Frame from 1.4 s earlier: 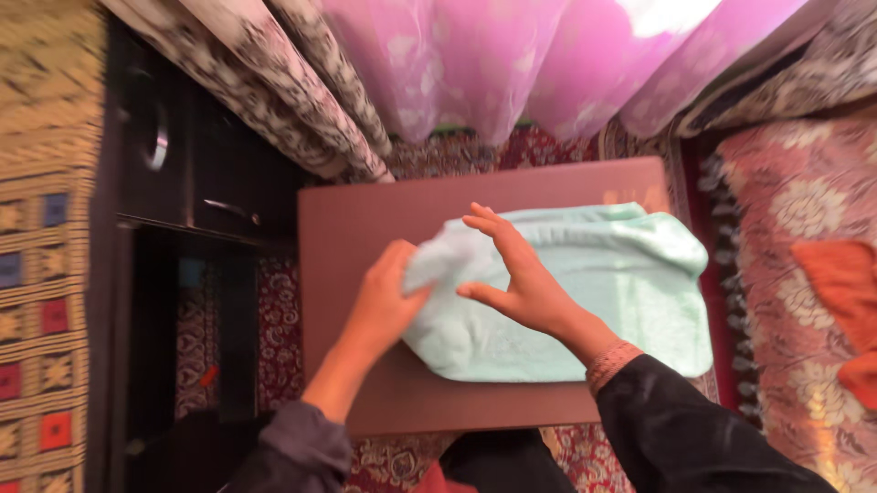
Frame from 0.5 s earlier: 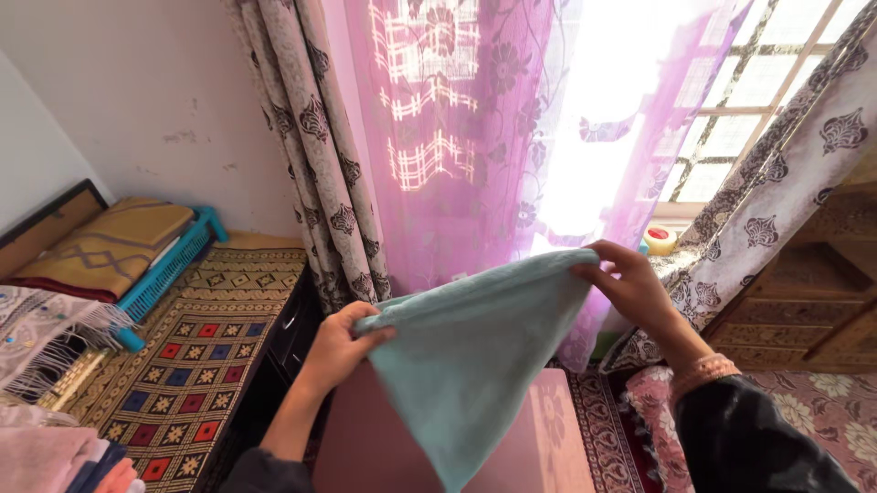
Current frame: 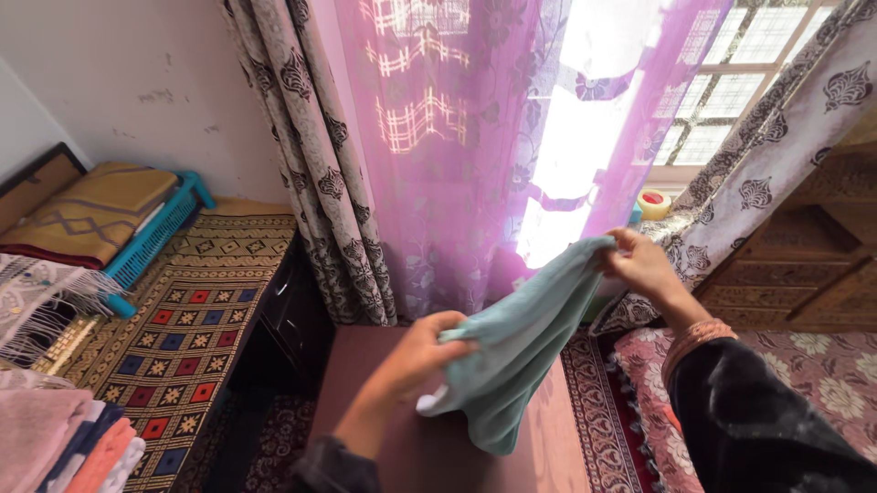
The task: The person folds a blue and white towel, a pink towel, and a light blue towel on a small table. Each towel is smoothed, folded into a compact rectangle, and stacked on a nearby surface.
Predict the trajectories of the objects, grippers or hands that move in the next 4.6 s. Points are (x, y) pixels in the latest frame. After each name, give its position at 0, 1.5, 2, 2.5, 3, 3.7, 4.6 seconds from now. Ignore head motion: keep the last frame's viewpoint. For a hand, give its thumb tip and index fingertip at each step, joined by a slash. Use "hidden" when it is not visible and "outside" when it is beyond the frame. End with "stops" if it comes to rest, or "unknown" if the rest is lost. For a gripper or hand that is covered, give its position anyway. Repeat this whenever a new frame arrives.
light blue towel: (514, 342) (463, 393) (479, 381) (487, 381) (478, 394) (483, 386) (479, 365)
left hand: (476, 348)/(479, 336) (458, 375)/(458, 371) (490, 349)/(489, 341) (500, 340)/(500, 325) (457, 357)/(448, 362) (451, 352)/(444, 336) (457, 350)/(449, 324)
right hand: (597, 245)/(595, 241) (556, 385)/(563, 380) (565, 345)/(573, 343) (579, 350)/(585, 350) (578, 354)/(586, 357) (573, 350)/(574, 339) (592, 339)/(601, 332)

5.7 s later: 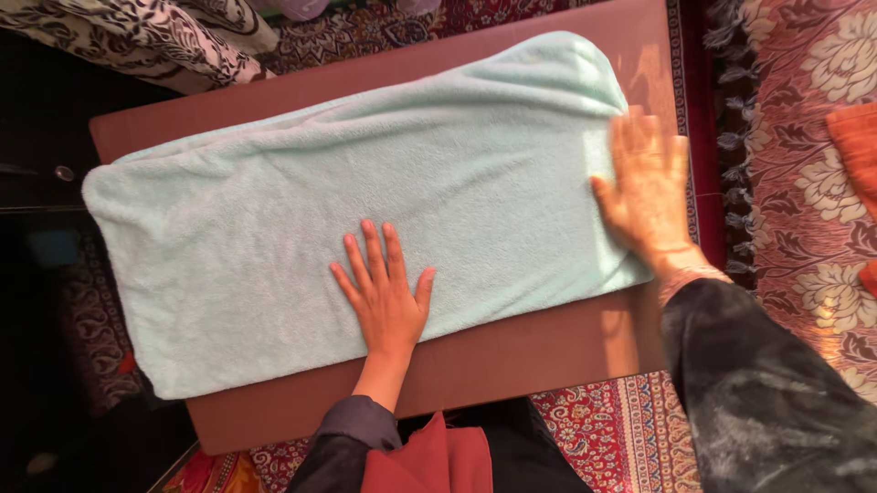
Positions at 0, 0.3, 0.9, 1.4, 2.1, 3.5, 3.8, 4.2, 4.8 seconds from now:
light blue towel: (370, 222) (370, 222) (370, 222) (370, 222) (370, 222) (378, 250) (382, 243) stops
left hand: (433, 269)/(386, 227) (447, 243)/(411, 197) (442, 216)/(406, 171) (436, 205)/(398, 156) (243, 360)/(229, 354) (316, 336)/(269, 300) (425, 318)/(400, 274) (494, 278)/(472, 233) (505, 281)/(489, 235)
right hand: (592, 178)/(621, 119) (524, 177)/(543, 118) (593, 112)/(635, 56) (617, 234)/(650, 181) (413, 328)/(408, 277) (547, 304)/(580, 254) (533, 302)/(561, 254) (591, 230)/(609, 172) (621, 154)/(659, 93)

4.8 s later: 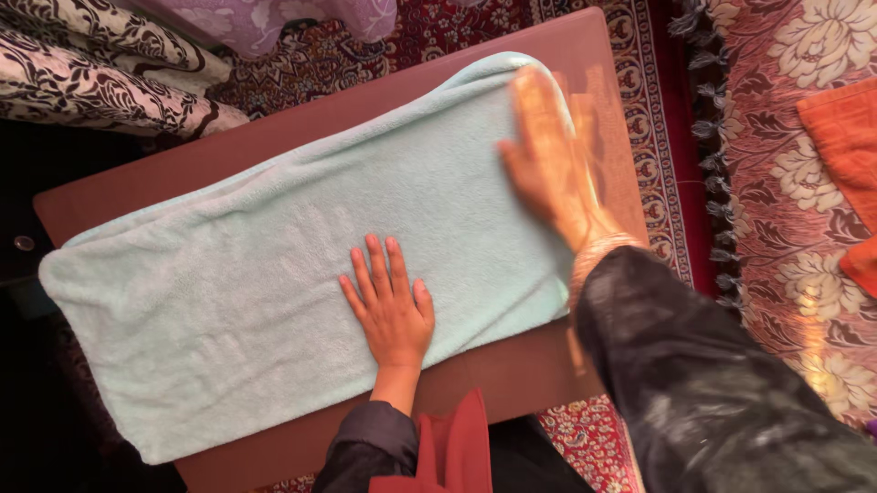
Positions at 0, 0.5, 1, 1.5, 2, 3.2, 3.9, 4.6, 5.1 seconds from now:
light blue towel: (322, 260) (335, 262) (345, 250) (272, 275) (251, 292) (180, 297) (180, 297) (170, 314) (80, 361)
left hand: (416, 283)/(388, 240) (416, 285)/(384, 246) (385, 301)/(352, 267) (278, 324)/(324, 311) (322, 340)/(321, 329) (327, 234)/(287, 204) (303, 301)/(284, 298) (327, 330)/(306, 298) (191, 372)/(243, 321)
right hand: (501, 143)/(519, 78) (586, 287)/(590, 296) (593, 263)/(594, 249) (307, 374)/(298, 360) (314, 346)/(307, 333) (338, 246)/(316, 207) (446, 267)/(459, 241) (398, 311)/(406, 267) (223, 356)/(229, 289)

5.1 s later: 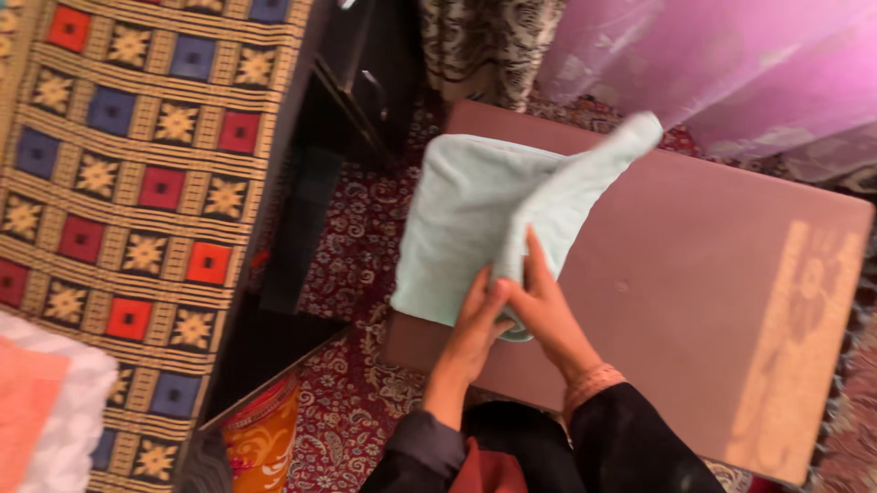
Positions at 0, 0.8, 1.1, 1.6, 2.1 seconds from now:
light blue towel: (500, 219) (429, 205) (440, 202) (420, 295) hidden
left hand: (496, 284)/(504, 261) (406, 283)/(393, 286) (405, 274)/(395, 268) (304, 261)/(339, 237) unknown
right hand: (501, 284)/(528, 228) (474, 273)/(478, 252) (490, 268)/(520, 258) (506, 255)/(475, 246) unknown

